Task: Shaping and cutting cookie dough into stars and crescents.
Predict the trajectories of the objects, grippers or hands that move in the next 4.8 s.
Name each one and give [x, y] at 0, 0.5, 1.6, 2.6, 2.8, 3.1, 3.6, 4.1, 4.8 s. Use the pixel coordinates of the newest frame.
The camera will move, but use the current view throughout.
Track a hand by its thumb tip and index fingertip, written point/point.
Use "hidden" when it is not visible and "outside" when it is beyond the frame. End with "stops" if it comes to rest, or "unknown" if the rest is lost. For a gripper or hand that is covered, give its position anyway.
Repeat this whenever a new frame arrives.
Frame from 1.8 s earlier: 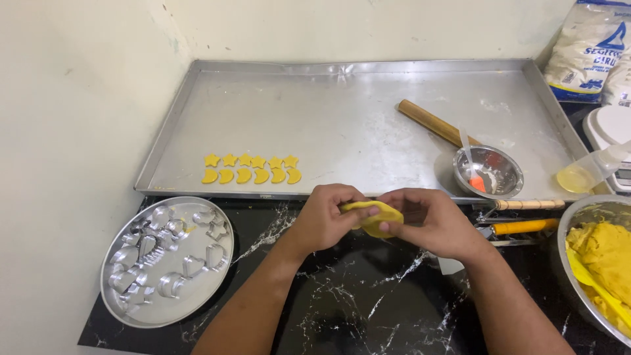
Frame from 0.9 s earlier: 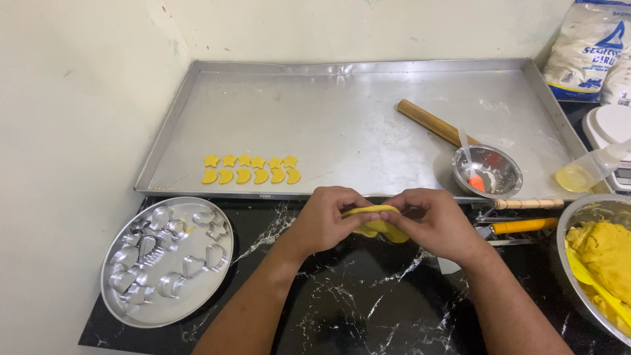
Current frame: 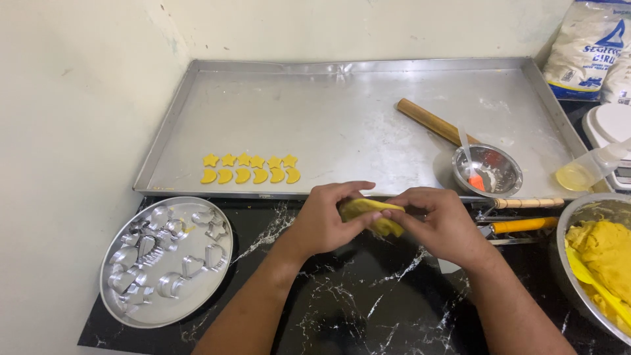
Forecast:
piece of yellow cookie dough: [374, 214] [374, 214] [377, 220] [379, 225] [379, 226] [382, 226] [381, 221] [383, 214] [393, 207]
left hand: [375, 216]/[374, 191] [376, 218]/[377, 189] [380, 223]/[379, 198] [377, 224]/[372, 205] [374, 218]/[373, 209] [378, 225]/[376, 201] [374, 221]/[369, 204] [373, 207]/[375, 205] [396, 234]/[395, 213]
right hand: [388, 216]/[385, 210] [388, 214]/[385, 205] [388, 218]/[389, 215] [387, 218]/[384, 209] [387, 222]/[388, 213] [387, 218]/[388, 212] [383, 220]/[389, 214] [387, 222]/[383, 200] [427, 183]/[376, 177]

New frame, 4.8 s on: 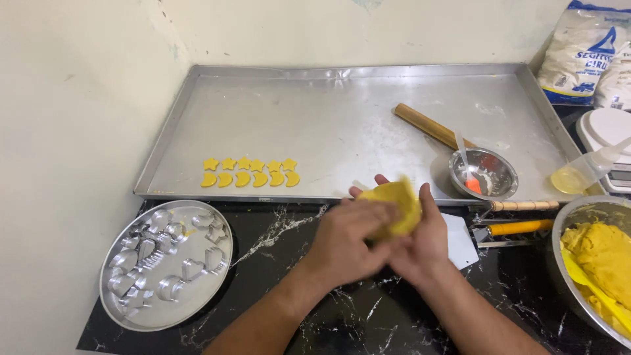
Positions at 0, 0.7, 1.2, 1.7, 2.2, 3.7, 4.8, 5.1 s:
piece of yellow cookie dough: [393, 208] [359, 218] [353, 206] [360, 223] [347, 258] [346, 245] [328, 235] [325, 235]
left hand: [396, 235]/[395, 214] [333, 187]/[386, 182] [301, 184]/[350, 167] [348, 209]/[360, 203] [344, 301]/[340, 279] [337, 262]/[339, 225] [404, 275]/[398, 209] [398, 291]/[400, 218]
right hand: [427, 185]/[376, 178] [351, 230]/[358, 182] [347, 251]/[345, 210] [380, 245]/[375, 226] [374, 284]/[366, 269] [353, 258]/[345, 228] [427, 213]/[422, 214] [408, 220]/[405, 215]

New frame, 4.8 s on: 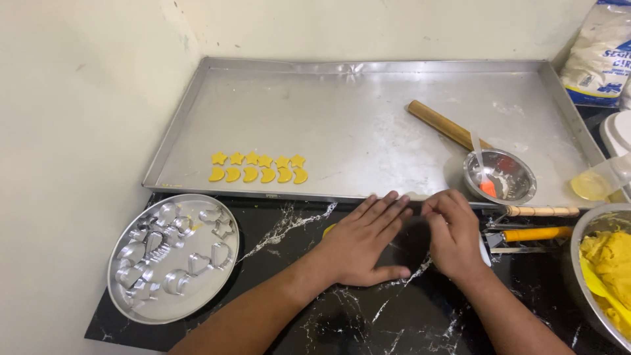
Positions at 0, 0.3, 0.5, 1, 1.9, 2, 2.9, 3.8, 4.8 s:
piece of yellow cookie dough: [332, 232] [329, 232] [360, 247] [351, 246] [348, 248] [353, 244] [370, 254] [381, 254] [374, 259]
wooden rolling pin: [450, 128] [450, 128] [450, 128] [450, 128] [450, 128] [450, 128] [450, 128] [448, 117] [362, 224]
small steel bowl: [499, 177] [499, 177] [501, 174] [524, 163] [526, 172] stops
left hand: [408, 275]/[404, 208] [402, 291]/[406, 218] [381, 256]/[392, 223] [350, 234]/[346, 220] [350, 246]/[351, 229] [352, 241]/[360, 220] [357, 232]/[339, 231] [375, 240]/[362, 239] [366, 224]/[336, 224]
right hand: [435, 212]/[430, 213] [414, 220]/[411, 214] [438, 199]/[441, 188] [487, 191]/[489, 174] [357, 262]/[357, 224] [363, 258]/[366, 235] [370, 236]/[373, 227] [462, 133]/[466, 128] [372, 237]/[370, 198]

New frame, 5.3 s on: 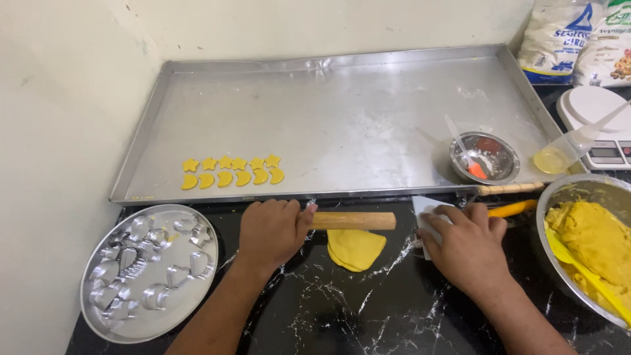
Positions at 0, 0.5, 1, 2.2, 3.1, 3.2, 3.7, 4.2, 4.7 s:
wooden rolling pin: [330, 220] [331, 231] [344, 231] [344, 234] [344, 234] [344, 234] [343, 237] [347, 249] [351, 241]
white plastic dough scraper: [432, 219] [415, 215] [415, 215] [415, 215] [415, 215] [415, 215] [415, 215] [415, 215] [393, 211]
orange-handled metal tool: [508, 210] [529, 228] [529, 228] [512, 205] [508, 205] [500, 209] stops
left hand: [313, 208]/[293, 225] [337, 219]/[311, 233] [333, 220]/[308, 236] [332, 222]/[306, 240] [334, 220]/[307, 238] [334, 223]/[308, 243] [338, 217]/[324, 182] [355, 249]/[335, 194] [351, 225]/[326, 171]
right hand: [421, 239]/[426, 216] [382, 228]/[380, 211] [479, 264]/[495, 245] [461, 221]/[468, 204] [463, 226]/[464, 205] [446, 224]/[448, 206] [382, 224]/[375, 198] [373, 244]/[364, 206] [394, 201]/[404, 186]

